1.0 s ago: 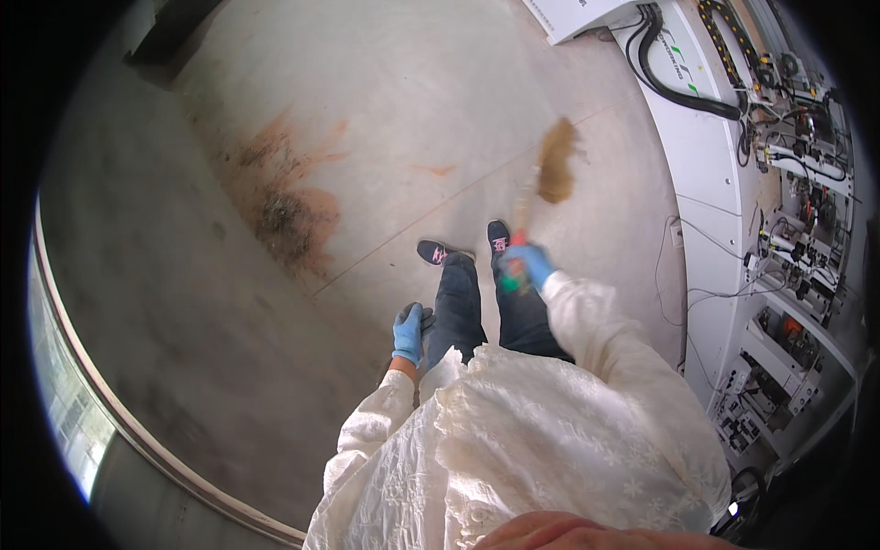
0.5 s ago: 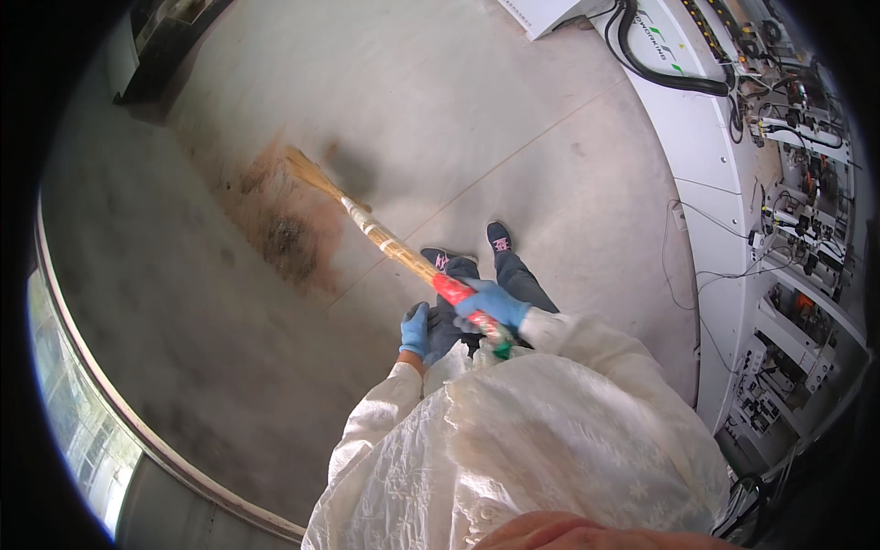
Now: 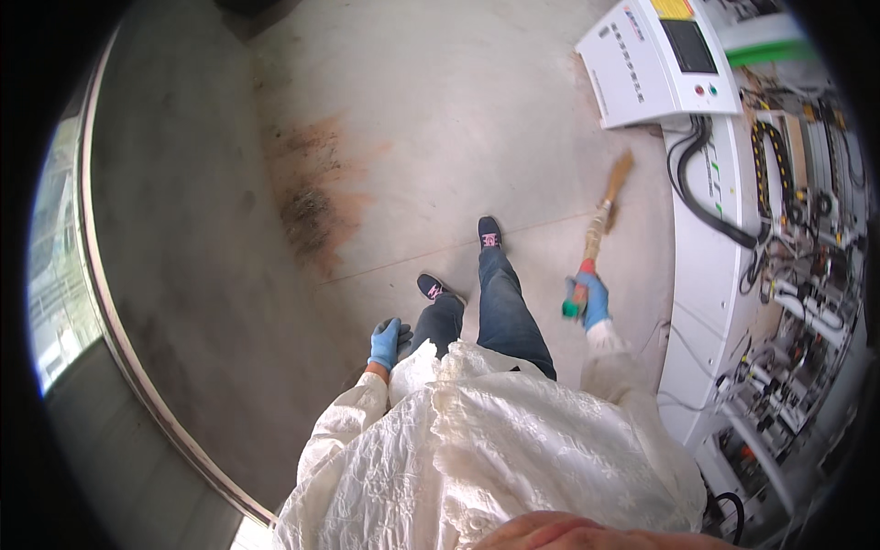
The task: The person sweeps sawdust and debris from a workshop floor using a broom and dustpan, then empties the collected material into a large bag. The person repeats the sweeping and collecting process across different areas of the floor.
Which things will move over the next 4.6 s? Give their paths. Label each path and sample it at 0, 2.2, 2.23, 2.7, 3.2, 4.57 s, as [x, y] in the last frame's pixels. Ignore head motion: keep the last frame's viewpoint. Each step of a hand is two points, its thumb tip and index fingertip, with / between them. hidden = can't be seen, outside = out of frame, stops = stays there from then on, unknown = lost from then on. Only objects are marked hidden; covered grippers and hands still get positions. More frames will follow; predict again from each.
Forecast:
straw broom with red handle: [597, 230] outside outside [243, 15] [243, 1] [256, 218]
left hand: [396, 319]/[398, 318] [127, 88]/[107, 92] [125, 88]/[105, 92] [116, 92]/[96, 100] [106, 86]/[92, 100] [264, 188]/[270, 185]
right hand: [580, 276]/[581, 272] outside outside outside [255, 5]/[258, 3] [231, 145]/[253, 157]

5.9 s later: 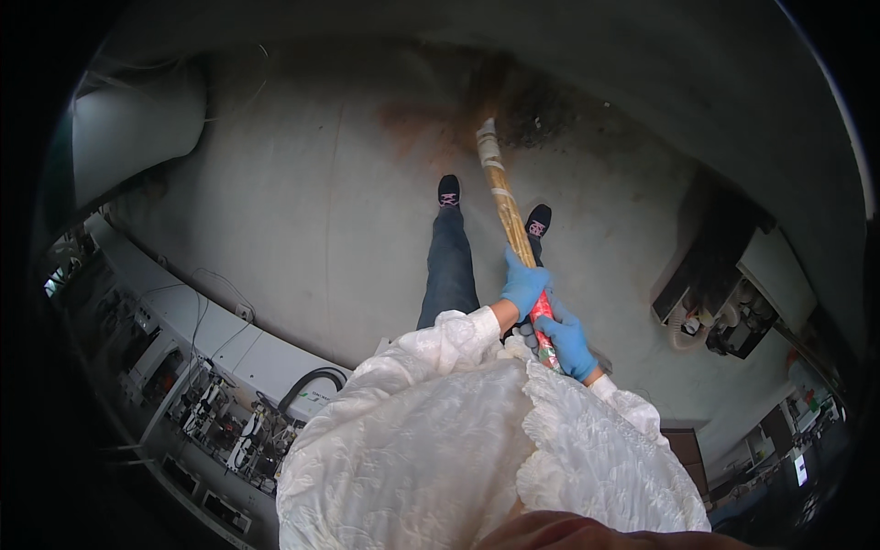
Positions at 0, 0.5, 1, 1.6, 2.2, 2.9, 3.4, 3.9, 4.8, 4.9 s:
straw broom with red handle: [503, 199] [403, 186] [544, 199] [481, 235] [562, 225] [409, 240] [471, 269] [563, 371] [522, 412] [521, 408]
left hand: [543, 272]/[510, 245] [437, 206]/[438, 208] [563, 253]/[555, 242] [534, 268]/[521, 268] [583, 287]/[579, 286] [480, 268]/[484, 268] [505, 332]/[505, 331] [534, 408]/[527, 403] [614, 424]/[622, 417] [619, 427]/[626, 422]
right hand: [537, 320]/[538, 292] [436, 235]/[433, 224] [551, 289]/[558, 267] [548, 306]/[539, 287] [575, 337]/[583, 315] [455, 309]/[460, 282] [517, 342]/[512, 336] [543, 376]/[534, 370] [522, 410]/[521, 403] [521, 406]/[519, 398]

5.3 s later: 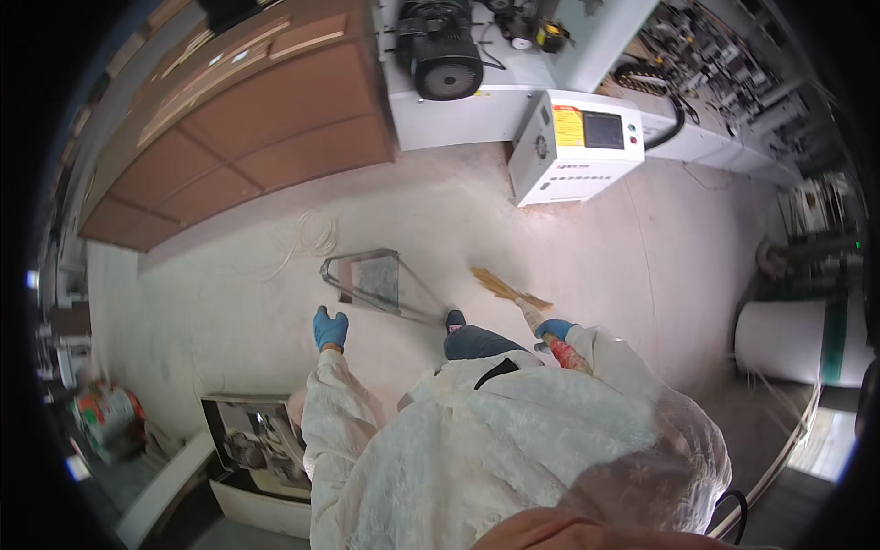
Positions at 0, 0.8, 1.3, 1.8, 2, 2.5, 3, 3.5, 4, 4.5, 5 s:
straw broom with red handle: [535, 318] [500, 419] [488, 456] [539, 491] [570, 496] [596, 485] [602, 492] [570, 485] [577, 495] [573, 474] [589, 456]
long-handled metal dustpan: [374, 280] [370, 276] [395, 290] [508, 341] [542, 362] [586, 392] [599, 407] [602, 423] [601, 431] [604, 422] [601, 411]
left hand: [340, 313]/[324, 306] [340, 280]/[335, 270] [398, 287]/[395, 282] [520, 351]/[513, 343] [565, 373]/[557, 365] [616, 407]/[612, 399] [626, 425]/[626, 415] [627, 442]/[626, 434] [623, 459]/[622, 450] [629, 452]/[628, 443] [623, 437]/[623, 429]
right hand: [537, 332]/[536, 333] [494, 437]/[492, 438] [473, 468]/[472, 469] [521, 502]/[515, 500] [552, 508]/[547, 506] [573, 504]/[563, 506] [587, 508]/[583, 508] [561, 491]/[556, 492] [567, 504]/[559, 504] [565, 475]/[559, 475] [578, 471]/[571, 470]

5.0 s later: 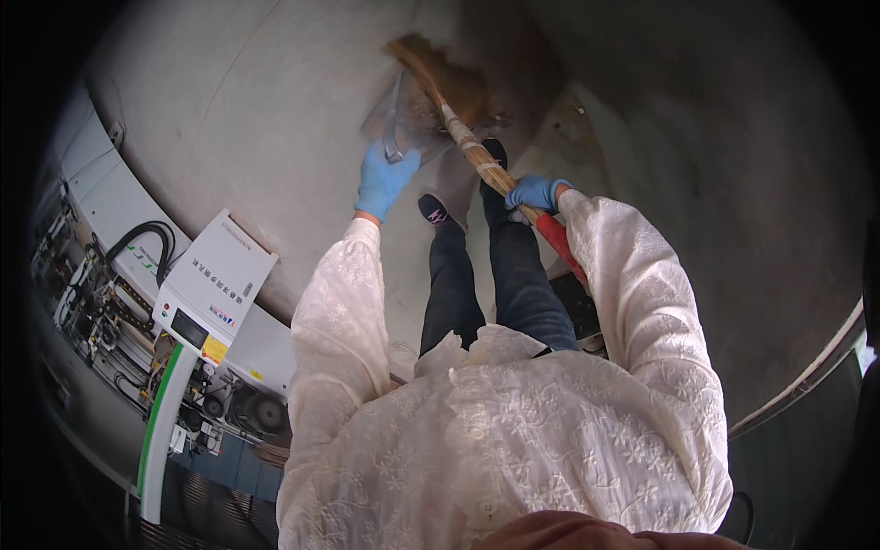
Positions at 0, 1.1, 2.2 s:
straw broom with red handle: [484, 162] [527, 107] [572, 193]
long-handled metal dustpan: [410, 117] [413, 100] [373, 195]
left hand: [411, 155]/[397, 155] [370, 205]/[364, 194] [324, 305]/[320, 296]
right hand: [508, 203]/[510, 205] [560, 174]/[559, 151] [602, 251]/[607, 223]

